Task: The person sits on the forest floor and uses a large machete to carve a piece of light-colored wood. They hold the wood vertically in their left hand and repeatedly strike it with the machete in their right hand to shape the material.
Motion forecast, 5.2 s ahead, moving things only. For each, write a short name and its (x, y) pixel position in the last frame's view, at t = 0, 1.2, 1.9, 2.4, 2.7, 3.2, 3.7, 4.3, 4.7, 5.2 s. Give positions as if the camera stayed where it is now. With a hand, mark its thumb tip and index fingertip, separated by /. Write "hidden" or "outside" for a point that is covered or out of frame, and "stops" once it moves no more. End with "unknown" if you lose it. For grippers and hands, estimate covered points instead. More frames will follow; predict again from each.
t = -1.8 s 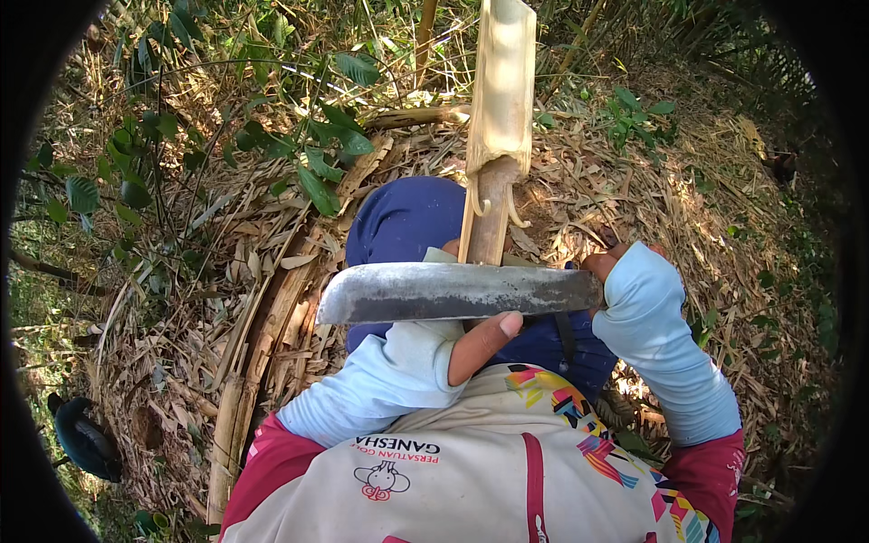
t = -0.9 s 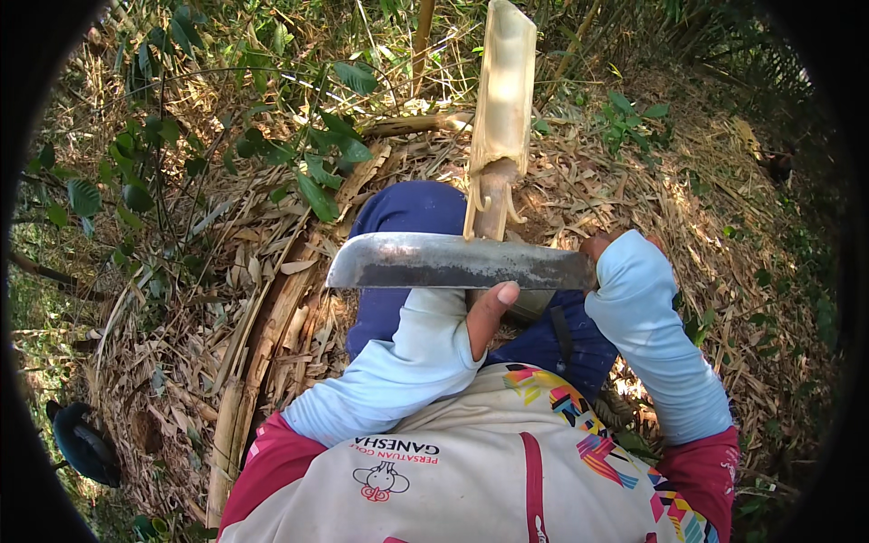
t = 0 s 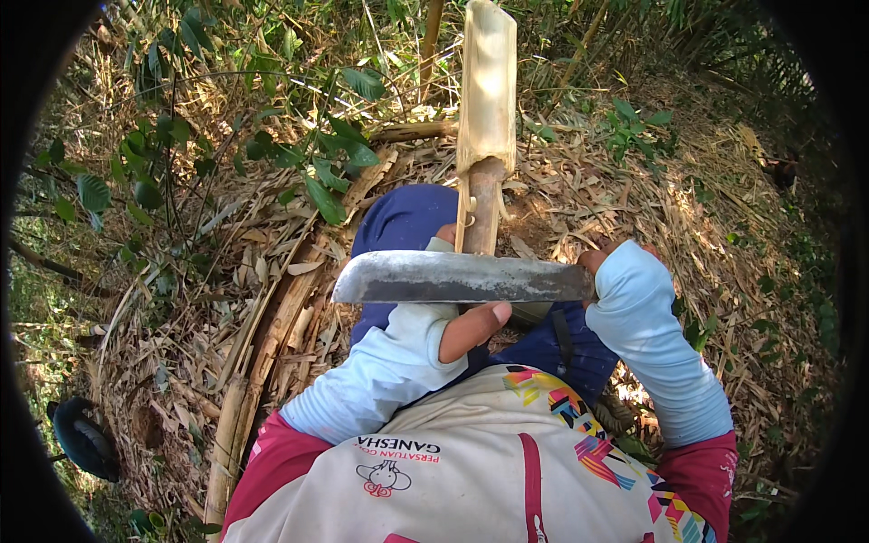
large steel machete: (471, 278) (475, 249) (470, 266) (473, 249) (477, 236) (479, 187) (472, 245) (502, 267) (516, 276) (517, 280)
light-colored carved bamboo piece: (485, 168) (495, 167) (503, 170) (506, 172) (508, 169) (498, 156) (477, 159) (480, 159) (485, 161) (492, 165)
left hand: (504, 302)/(485, 241) (513, 280)/(498, 257) (513, 295)/(496, 263) (515, 276)/(503, 264) (520, 265)/(504, 246) (521, 236)/(492, 229) (511, 276)/(490, 246) (509, 293)/(491, 248) (514, 303)/(485, 236) (519, 309)/(497, 260)
right hand: (587, 296)/(588, 268) (585, 286)/(589, 253) (582, 298)/(583, 264) (585, 286)/(589, 255) (591, 284)/(597, 257) (586, 263)/(594, 240) (574, 297)/(575, 259) (602, 305)/(606, 265) (617, 307)/(618, 270) (628, 308)/(621, 269)

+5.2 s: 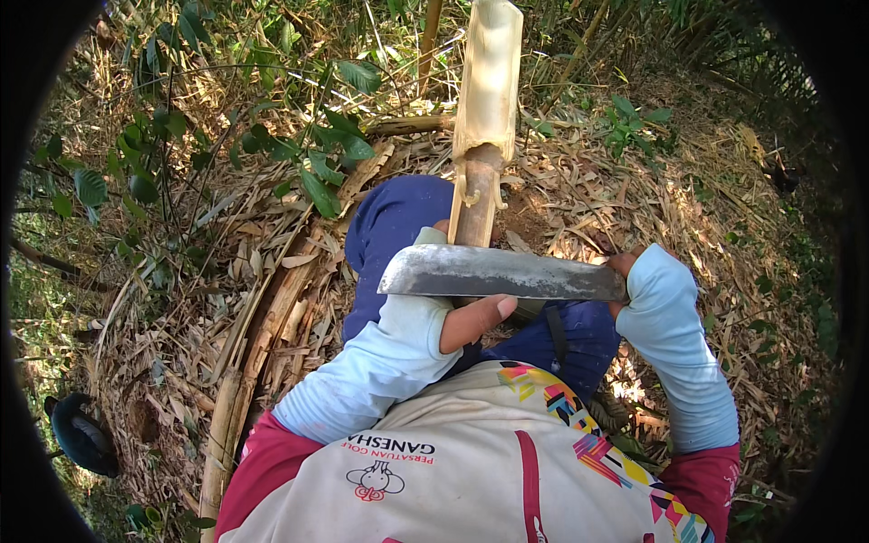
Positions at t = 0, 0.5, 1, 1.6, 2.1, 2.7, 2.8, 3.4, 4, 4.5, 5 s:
large steel machete: (511, 274) (505, 280) (504, 271) (507, 265) (508, 260) (518, 241) (517, 239) (516, 227) (515, 195) (498, 250) (498, 251)
left hand: (510, 303)/(488, 253) (505, 307)/(480, 231) (514, 297)/(499, 261) (520, 287)/(514, 264) (519, 279)/(503, 269) (529, 261)/(507, 250) (525, 258)/(503, 247) (512, 247)/(496, 253) (504, 238)/(489, 262) (500, 279)/(499, 276) (501, 272)/(495, 287)
right hand: (623, 305)/(617, 265) (607, 303)/(607, 267) (609, 297)/(614, 263) (610, 293)/(616, 258) (615, 296)/(614, 257) (620, 268)/(628, 242) (619, 266)/(627, 237) (620, 262)/(627, 229) (624, 258)/(634, 248) (599, 282)/(609, 253) (600, 286)/(608, 256)

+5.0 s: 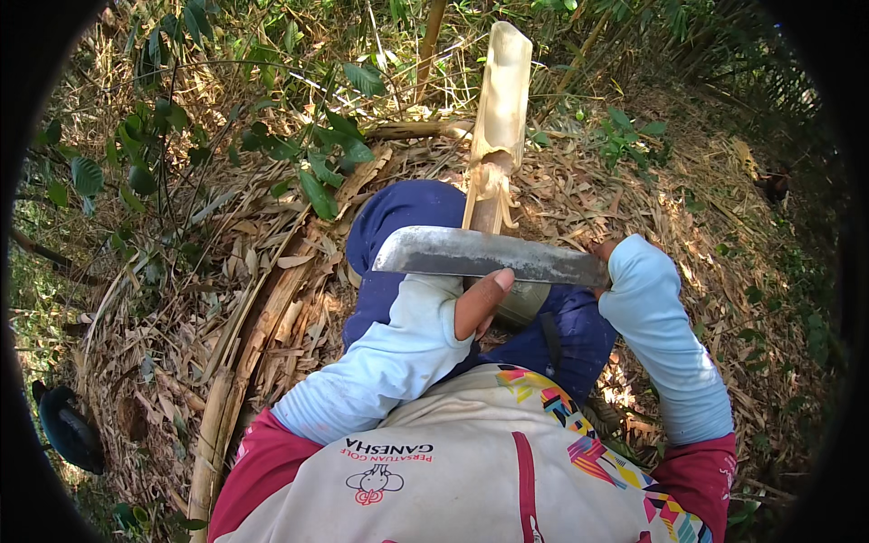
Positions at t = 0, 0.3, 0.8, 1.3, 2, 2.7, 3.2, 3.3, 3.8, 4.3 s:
large steel machete: (497, 257) (501, 249) (505, 226) (509, 211) (499, 250) (501, 223) (496, 218) (500, 205) (491, 249) (479, 269)
left hand: (506, 275)/(497, 290) (513, 266)/(501, 275) (517, 245)/(498, 260) (524, 266)/(494, 269) (517, 278)/(499, 273) (517, 250)/(497, 241) (507, 237)/(490, 254) (506, 242)/(487, 265) (490, 273)/(493, 269) (486, 277)/(471, 238)
right hand: (595, 292)/(603, 263) (605, 288)/(613, 258) (609, 279)/(620, 239) (601, 272)/(614, 254) (592, 290)/(599, 266) (604, 275)/(613, 247) (604, 269)/(605, 227) (605, 262)/(607, 228) (583, 290)/(589, 255) (581, 310)/(579, 279)

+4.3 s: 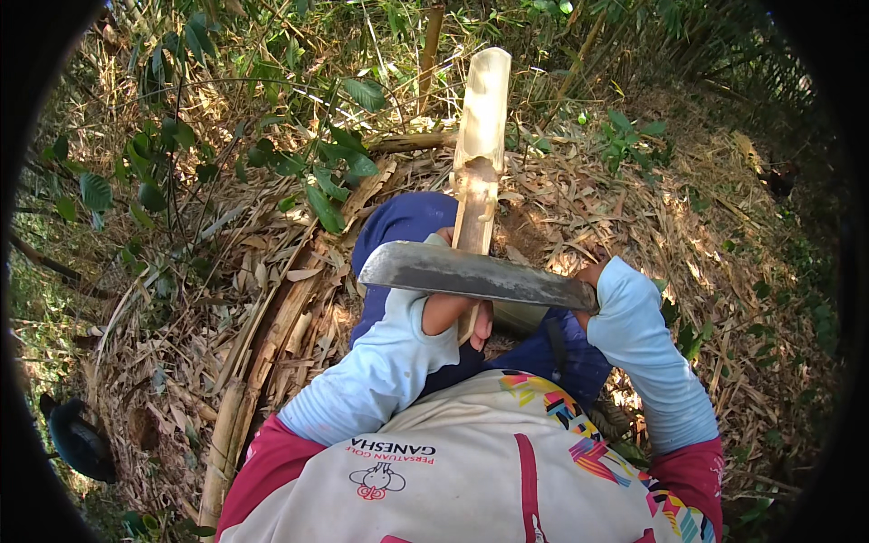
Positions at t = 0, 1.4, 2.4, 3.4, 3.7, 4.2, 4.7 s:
large steel machete: (482, 277) (563, 159) (689, 112) (723, 117) (603, 220) (580, 259) (610, 246)
light-colored carved bamboo piece: (478, 170) (457, 145) (477, 230) (544, 185) (528, 185) (539, 191) (536, 181)
left hand: (485, 284)/(471, 247) (482, 246)/(446, 191) (517, 376)/(525, 335) (573, 217)/(554, 195) (552, 215)/(545, 204) (560, 306)/(561, 213) (583, 278)/(549, 178)
right hand: (584, 314)/(580, 283) (496, 302)/(510, 294) (620, 228)/(625, 219) (672, 247)/(682, 241) (649, 297)/(664, 276) (674, 311)/(676, 286) (687, 302)/(694, 281)

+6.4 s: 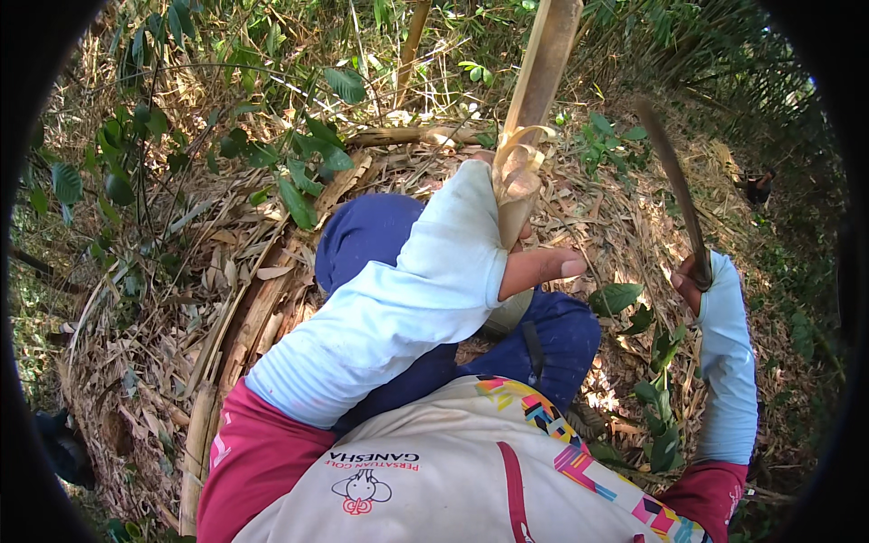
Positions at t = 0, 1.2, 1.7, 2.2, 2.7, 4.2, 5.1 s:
large steel machete: (679, 187) (657, 92) (684, 122) (623, 211) (619, 247) (653, 194) (576, 71)
light-colored carved bamboo piece: (519, 174) (545, 172) (526, 181) (524, 183) (531, 178) (518, 178) (539, 183)
left hand: (556, 267)/(510, 183) (523, 234)/(530, 176) (520, 224)/(528, 172) (550, 220)/(531, 173) (566, 267)/(533, 169) (559, 252)/(519, 167) (526, 250)/(533, 177)
right hand: (673, 278)/(682, 278) (548, 184)/(560, 189) (602, 201)/(612, 204) (650, 280)/(661, 266) (704, 309)/(711, 279) (676, 306)/(685, 295) (536, 200)/(545, 192)

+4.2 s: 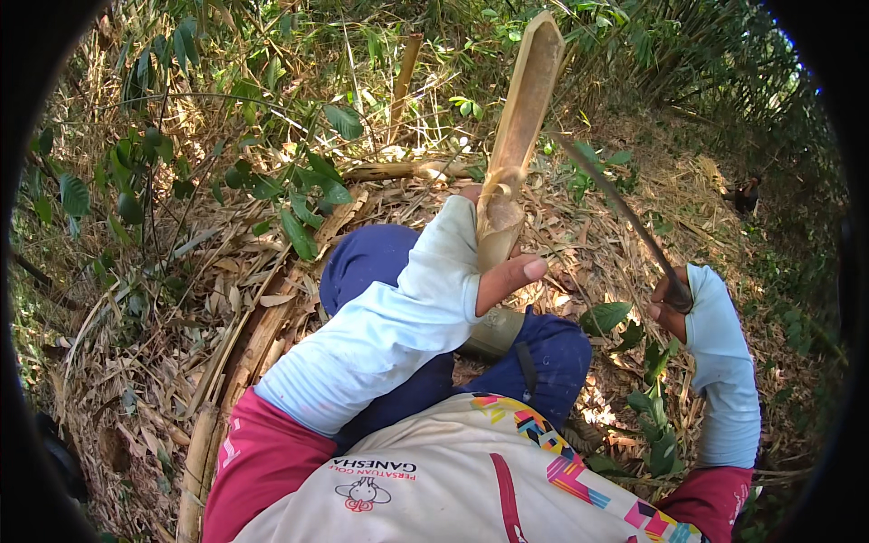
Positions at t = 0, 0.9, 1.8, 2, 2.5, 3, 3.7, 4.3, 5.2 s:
large steel machete: (627, 213) (550, 109) (546, 265) (545, 274) (547, 283) (553, 281) (550, 275) (551, 276) (540, 282)
light-colored carved bamboo piece: (501, 206) (521, 211) (523, 206) (524, 211) (522, 223) (533, 225) (538, 224) (543, 226) (557, 248)
left hand: (538, 267)/(503, 197) (512, 270)/(516, 206) (531, 288)/(534, 260) (536, 298)/(535, 268) (530, 295)/(525, 246) (538, 292)/(533, 261) (548, 282)/(533, 260) (553, 285)/(541, 265) (566, 322)/(553, 287)
right hand: (656, 313)/(663, 301) (519, 226)/(527, 218) (631, 322)/(639, 298) (635, 328)/(642, 300) (640, 342)/(641, 311) (641, 345)/(641, 314) (629, 351)/(637, 340) (628, 348)/(638, 335) (621, 349)/(622, 322)

